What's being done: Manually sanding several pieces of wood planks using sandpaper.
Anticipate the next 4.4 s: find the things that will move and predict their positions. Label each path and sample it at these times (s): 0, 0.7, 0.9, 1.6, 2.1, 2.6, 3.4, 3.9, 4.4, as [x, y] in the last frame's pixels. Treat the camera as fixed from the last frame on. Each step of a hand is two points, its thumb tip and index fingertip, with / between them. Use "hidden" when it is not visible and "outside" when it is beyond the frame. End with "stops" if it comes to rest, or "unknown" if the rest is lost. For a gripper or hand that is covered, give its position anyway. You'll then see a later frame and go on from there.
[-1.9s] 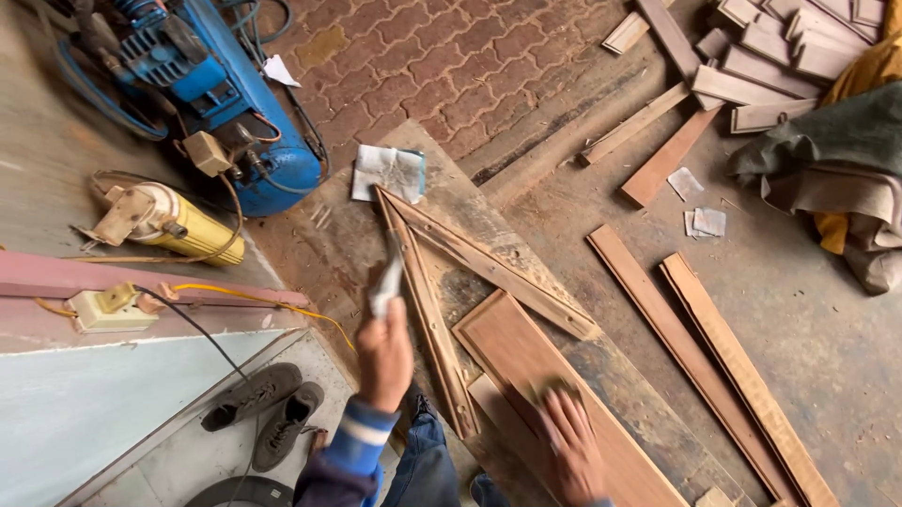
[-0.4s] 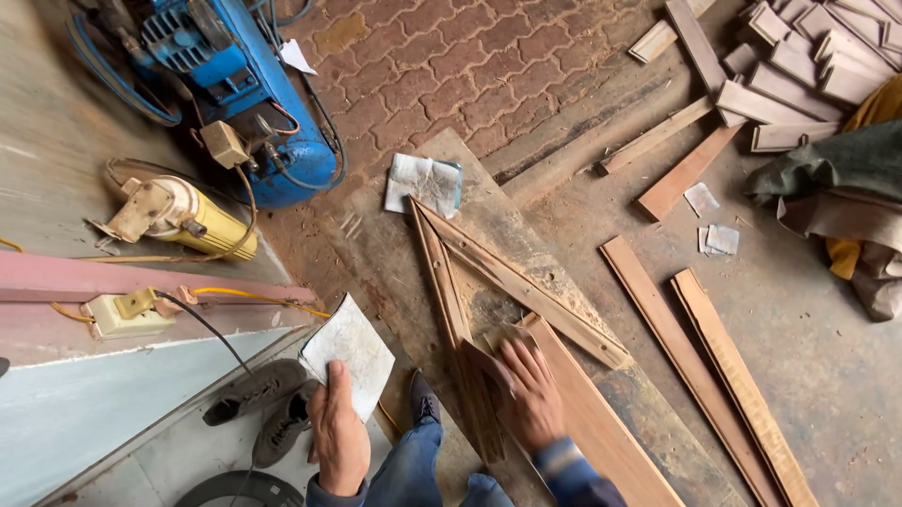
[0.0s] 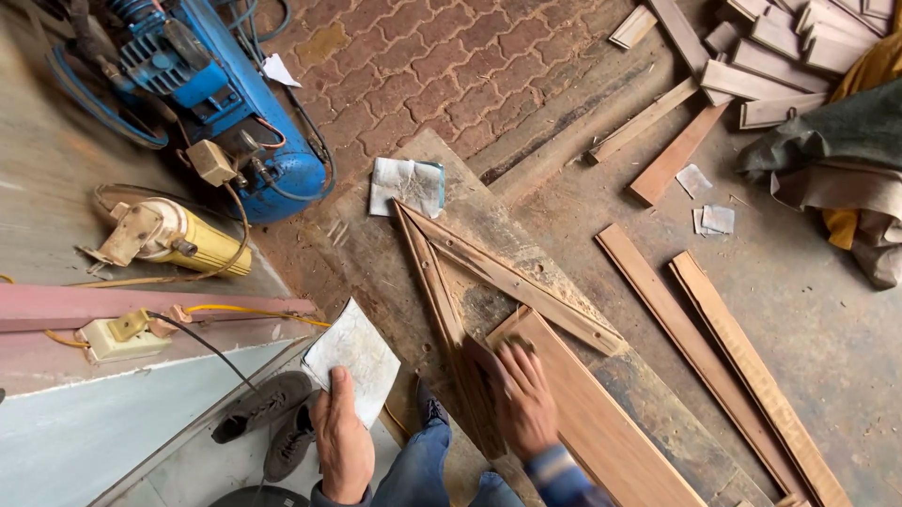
white-grey sandpaper sheet: [351, 359] [385, 351] [389, 357] [397, 352] [428, 337] [409, 320] [470, 317] [511, 351] [384, 318]
maroon and olive sandpaper piece: [500, 358] [577, 429] [611, 475] [552, 397] [611, 465] [565, 405] outside [635, 459] outside
left hand: [338, 368]/[363, 374] [365, 364]/[386, 349] [371, 368]/[389, 357] [387, 365]/[395, 359] [410, 346]/[424, 333] [392, 325]/[407, 315] [458, 324]/[467, 317] [505, 357]/[506, 342] [369, 332]/[385, 315]
right hand: [497, 379]/[492, 347] [581, 464]/[574, 432] [615, 498]/[608, 472] [547, 433]/[540, 397] [611, 501]/[604, 464] [578, 439]/[562, 399] outside outside/[650, 477] [619, 494]/[628, 465]

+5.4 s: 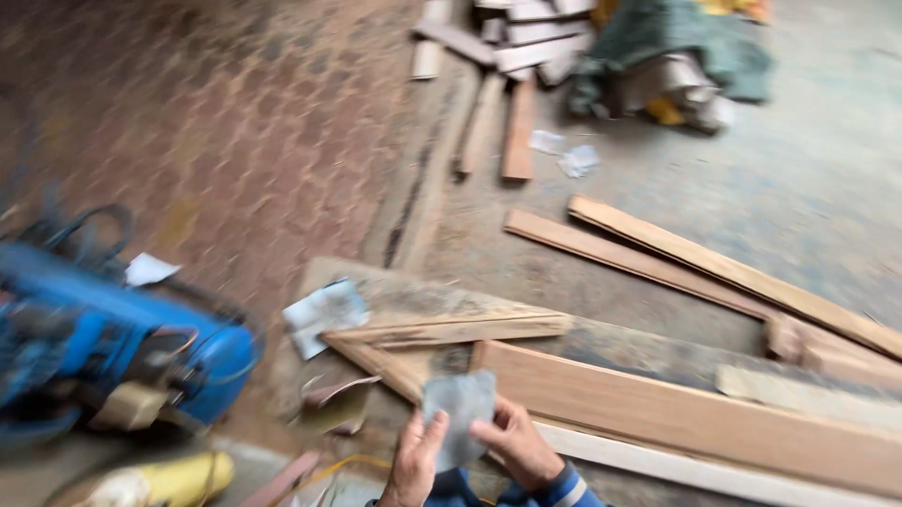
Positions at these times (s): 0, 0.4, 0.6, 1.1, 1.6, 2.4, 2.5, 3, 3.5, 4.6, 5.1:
white-grey sandpaper sheet: [458, 415] [687, 497] outside [652, 478] [552, 473] [517, 470] [556, 472] [523, 468] [573, 475] [626, 485] [530, 466]
long wide reddish wooden plank: [705, 430] [774, 452] [892, 479] [867, 479] [635, 431] [589, 427] [588, 429] [582, 427] [597, 428] [763, 433] [734, 446]
left hand: [424, 413]/[433, 401] [461, 361]/[440, 345] [470, 353]/[462, 342] [487, 418]/[464, 380] [489, 415]/[469, 390] [481, 411]/[468, 393] [482, 410]/[469, 393] [483, 410]/[470, 393] [485, 410]/[471, 392] [477, 403]/[456, 396] [480, 401]/[465, 411]
right hand: [476, 415]/[461, 401] [690, 499]/[684, 485] outside [666, 481]/[661, 459] [565, 471]/[565, 462] [536, 467]/[529, 448] [562, 472]/[561, 457] [531, 477]/[533, 464] [578, 484]/[582, 470] [637, 494]/[627, 466] [562, 480]/[555, 459]

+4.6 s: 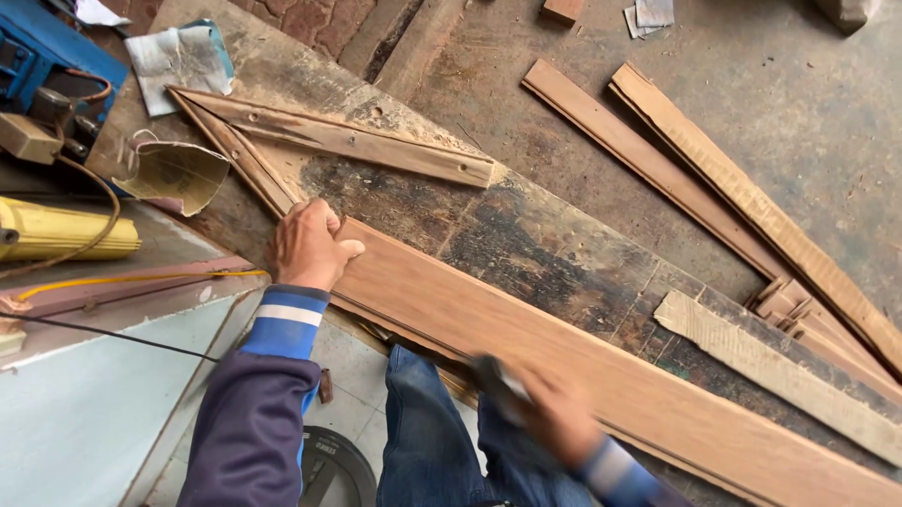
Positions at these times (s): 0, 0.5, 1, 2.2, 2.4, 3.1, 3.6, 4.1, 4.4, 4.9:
white-grey sandpaper sheet: [500, 386] [401, 334] hidden [352, 280] [369, 215] [273, 265] [273, 270] [255, 283] [307, 216] [546, 399]
long wide reddish wooden plank: [620, 387] [570, 368] [445, 297] [384, 269] [404, 298] [436, 338] [406, 362] [400, 381] [416, 350] [560, 374]
left hand: [360, 248]/[334, 232] [363, 247]/[339, 252] [359, 264]/[314, 271] [345, 282]/[333, 284] [354, 283]/[334, 314] [356, 294]/[354, 260] [307, 304]/[319, 282] [318, 336]/[294, 276] [315, 331]/[303, 286] [307, 264]/[292, 268]
right hand: [509, 397]/[510, 369] [433, 358]/[432, 335] unknown

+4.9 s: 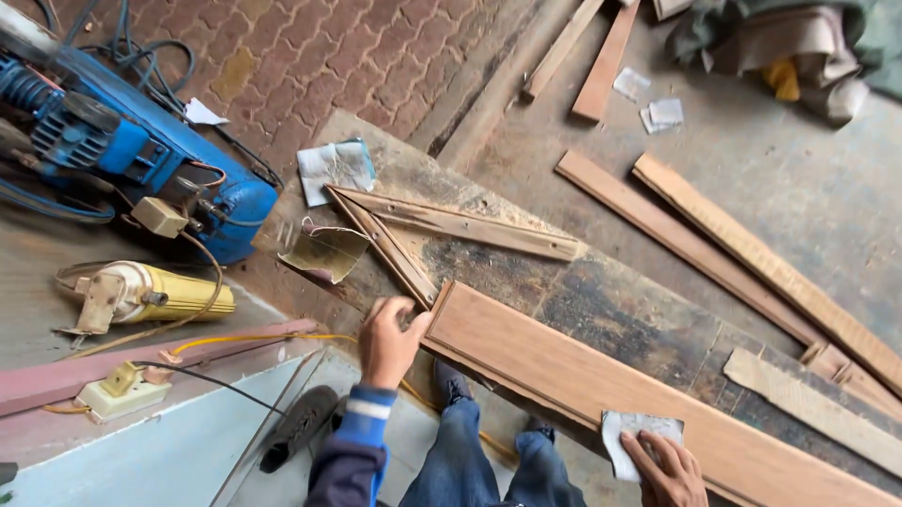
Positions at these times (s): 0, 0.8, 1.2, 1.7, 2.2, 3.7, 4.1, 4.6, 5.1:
white-grey sandpaper sheet: [638, 442] [500, 374] [508, 387] [576, 422] [527, 397] [688, 477] [600, 442] [594, 438] outside
long wide reddish wooden plank: [655, 415] [600, 386] [652, 449] stops
left hand: [426, 320]/[411, 323] [460, 311]/[437, 283] [461, 313]/[439, 284] [461, 312]/[440, 284] [461, 312]/[437, 288] [553, 328]/[538, 287] [549, 326]/[542, 288] [548, 326]/[540, 287] [651, 369]/[635, 330]
right hand: [644, 459]/[624, 432] [497, 392]/[488, 361] [504, 404]/[495, 373] [570, 438]/[557, 404] [533, 411]/[520, 378] [681, 496]/[662, 465] [614, 461]/[599, 432] [616, 464]/[605, 443] outside

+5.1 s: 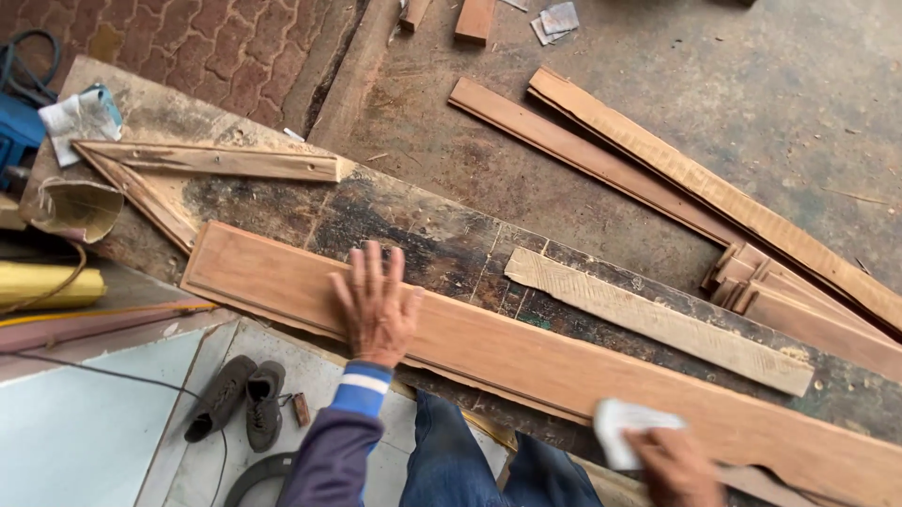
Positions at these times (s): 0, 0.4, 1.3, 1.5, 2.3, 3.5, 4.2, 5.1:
white-grey sandpaper sheet: [631, 431] [531, 410] [457, 384] [584, 426] [788, 499] [557, 417] [503, 396] [177, 291]
left hand: [416, 286]/[384, 247] [426, 291]/[401, 251] [417, 289]/[398, 250] [420, 290]/[403, 252] [423, 296]/[403, 261] [407, 300]/[385, 268] [288, 260]/[266, 224] [193, 266]/[190, 272]
right hand: [656, 457]/[635, 432] [540, 428]/[523, 403] [477, 406]/[465, 389] [596, 450]/[579, 421] outside/[786, 490] [562, 423]/[562, 406] [510, 409]/[509, 394] [200, 299]/[197, 289]

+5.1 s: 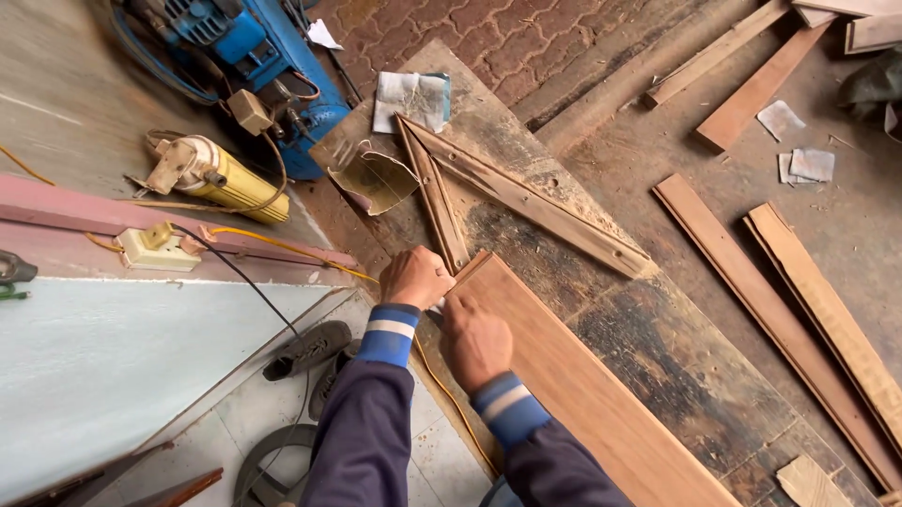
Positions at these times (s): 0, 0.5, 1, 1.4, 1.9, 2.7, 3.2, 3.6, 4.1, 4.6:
white-grey sandpaper sheet: [438, 307] [505, 379] outside outside outside outside outside outside outside outside
left hand: [445, 280]/[443, 285] [451, 277]/[437, 274] [624, 387]/[607, 345] outside/[766, 458] outside/[770, 460] outside outside outside outside outside
right hand: [455, 326]/[456, 314] [523, 396]/[525, 390] outside outside outside outside outside outside outside outside

